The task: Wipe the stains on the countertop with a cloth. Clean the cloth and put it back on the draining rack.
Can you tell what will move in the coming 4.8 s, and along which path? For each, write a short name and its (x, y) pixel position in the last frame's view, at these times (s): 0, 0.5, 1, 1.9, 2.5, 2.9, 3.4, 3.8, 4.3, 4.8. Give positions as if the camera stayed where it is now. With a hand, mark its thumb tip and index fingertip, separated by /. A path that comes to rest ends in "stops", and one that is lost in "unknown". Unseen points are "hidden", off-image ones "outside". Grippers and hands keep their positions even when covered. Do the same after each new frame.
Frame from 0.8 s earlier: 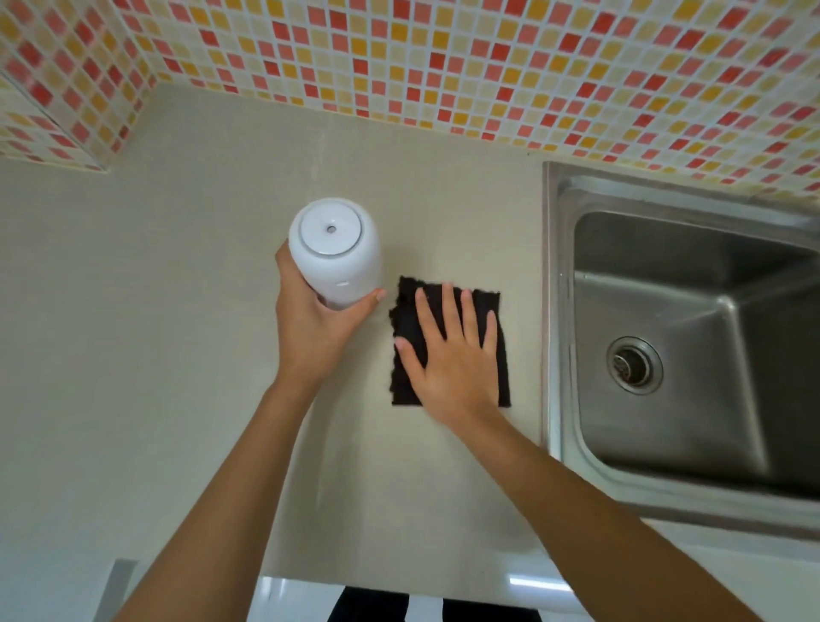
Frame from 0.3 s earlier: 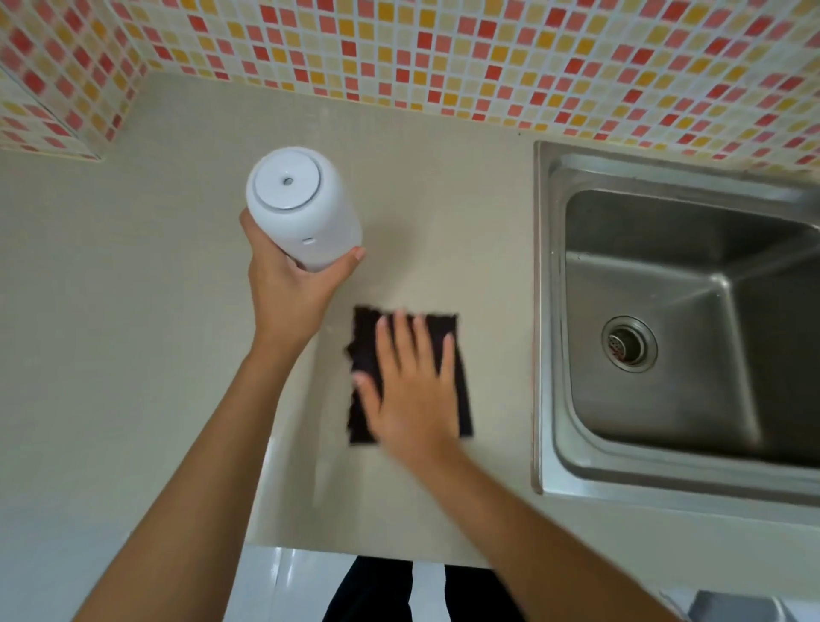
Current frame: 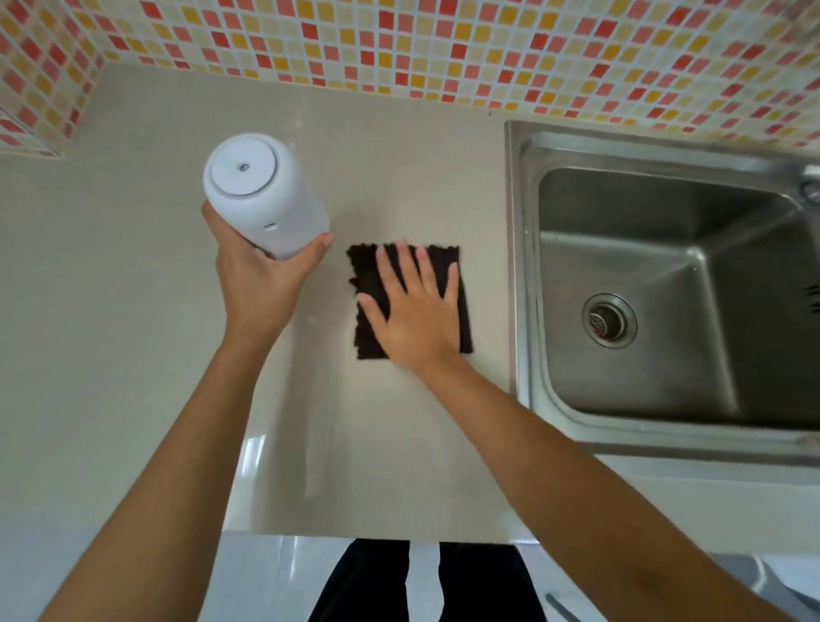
white cylindrical humidifier: (265, 197) (308, 205) (266, 167) (351, 227) (396, 247) stops
black cloth: (410, 300) (462, 271) (382, 307) (484, 326) (595, 325) (647, 324) (814, 323) outside outside outside
left hand: (328, 234)/(236, 181) (359, 246)/(278, 189) (328, 210)/(237, 147) (395, 269)/(327, 205) (433, 286)/(376, 222) (442, 320)/(345, 292) outside/(776, 246) outside outside outside
right hand: (368, 299)/(388, 255) (421, 264)/(450, 227) (332, 310)/(346, 263) (476, 329)/(480, 299) (603, 286)/(603, 271) (670, 299)/(643, 271) (795, 309)/outside outside outside outside

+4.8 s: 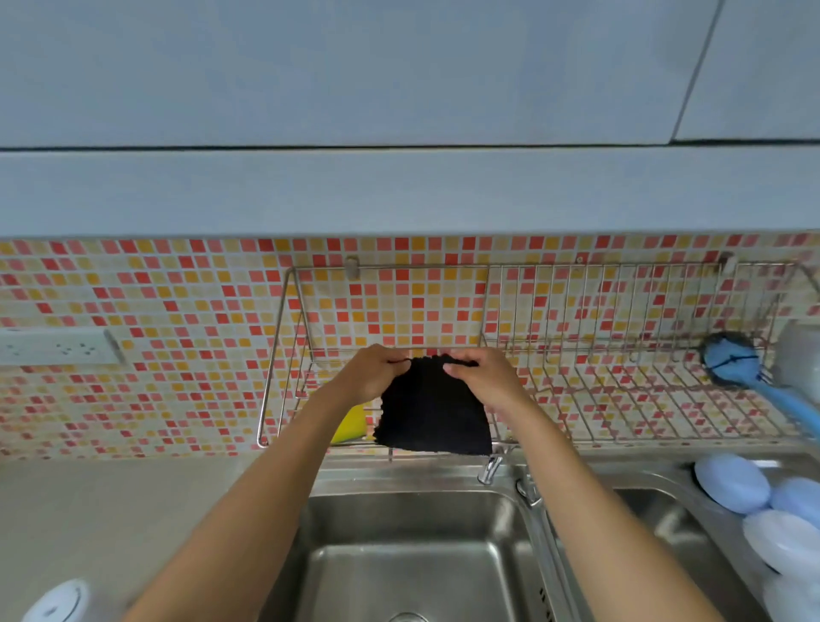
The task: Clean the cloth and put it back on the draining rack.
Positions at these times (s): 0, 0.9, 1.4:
left hand: (408, 361)/(409, 374) (396, 402)/(377, 352) (365, 410)/(342, 368)
right hand: (444, 362)/(446, 350) (424, 407)/(436, 376) (431, 415)/(431, 390)

